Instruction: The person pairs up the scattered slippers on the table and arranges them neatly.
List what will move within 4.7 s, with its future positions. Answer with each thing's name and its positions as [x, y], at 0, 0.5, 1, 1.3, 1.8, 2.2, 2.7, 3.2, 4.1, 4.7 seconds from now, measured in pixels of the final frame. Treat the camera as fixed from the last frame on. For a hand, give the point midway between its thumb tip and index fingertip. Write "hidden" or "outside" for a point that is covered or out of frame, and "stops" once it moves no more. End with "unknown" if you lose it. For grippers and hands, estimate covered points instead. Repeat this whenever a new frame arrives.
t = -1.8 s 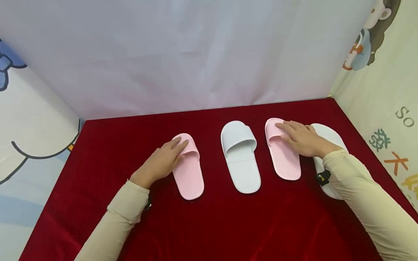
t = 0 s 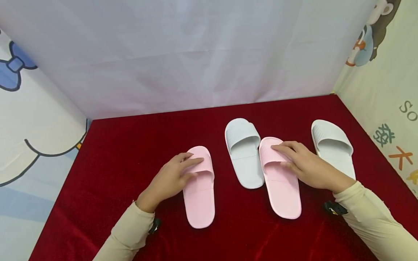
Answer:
pink slipper: [199, 187] [202, 189] [202, 191] [202, 193] [194, 193] [186, 191] [179, 189] [179, 184] [176, 164] [176, 158]
pink slipper: [280, 177] [266, 185] [246, 188] [239, 190] [230, 190] [221, 188] [213, 185] [211, 178] [206, 158] [207, 154]
left hand: [197, 165] [200, 168] [201, 170] [201, 170] [195, 172] [187, 170] [179, 169] [179, 165] [175, 147] [176, 141]
right hand: [271, 154] [257, 162] [236, 165] [229, 167] [220, 167] [212, 166] [204, 165] [202, 161] [196, 144] [197, 139]

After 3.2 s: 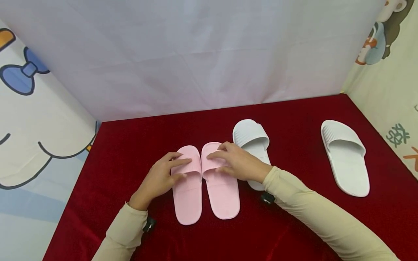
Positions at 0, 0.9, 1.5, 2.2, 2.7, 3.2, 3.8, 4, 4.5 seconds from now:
pink slipper: [187, 185] [184, 165] [184, 160] stops
pink slipper: [220, 180] [214, 159] [215, 155] stops
left hand: [187, 166] [183, 148] [184, 143] [186, 147] [196, 168] [205, 173] [238, 162] [244, 155] [252, 138]
right hand: [210, 163] [204, 145] [204, 140] [210, 139] [228, 153] [246, 166] [274, 162] [286, 155] [318, 135]

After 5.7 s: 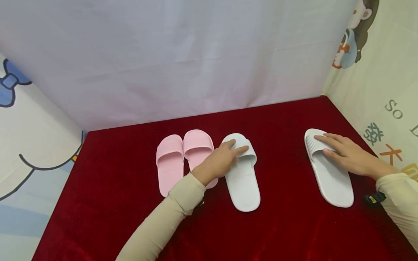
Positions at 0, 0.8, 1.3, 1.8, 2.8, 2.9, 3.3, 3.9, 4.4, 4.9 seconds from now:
white slipper: [241, 172] [242, 185] [242, 187] [242, 189] [241, 190] [242, 190] [241, 190] [241, 187] [239, 179] [237, 172]
white slipper: [329, 167] [326, 174] [314, 178] [300, 181] [277, 185] [277, 185] [277, 186] [276, 183] [273, 176] [270, 168]
left hand: [239, 153] [239, 164] [238, 165] [239, 167] [239, 167] [239, 167] [238, 167] [238, 164] [236, 159] [234, 153]
right hand: [310, 144] [312, 151] [300, 154] [286, 158] [264, 161] [264, 162] [264, 162] [263, 160] [261, 155] [259, 149]

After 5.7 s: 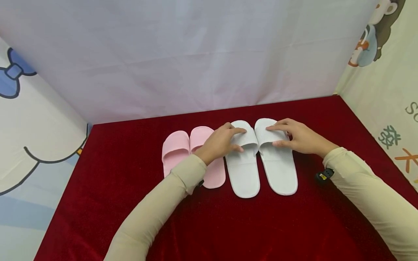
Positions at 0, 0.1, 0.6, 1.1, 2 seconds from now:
white slipper: [242, 159] [242, 157] [240, 152] stops

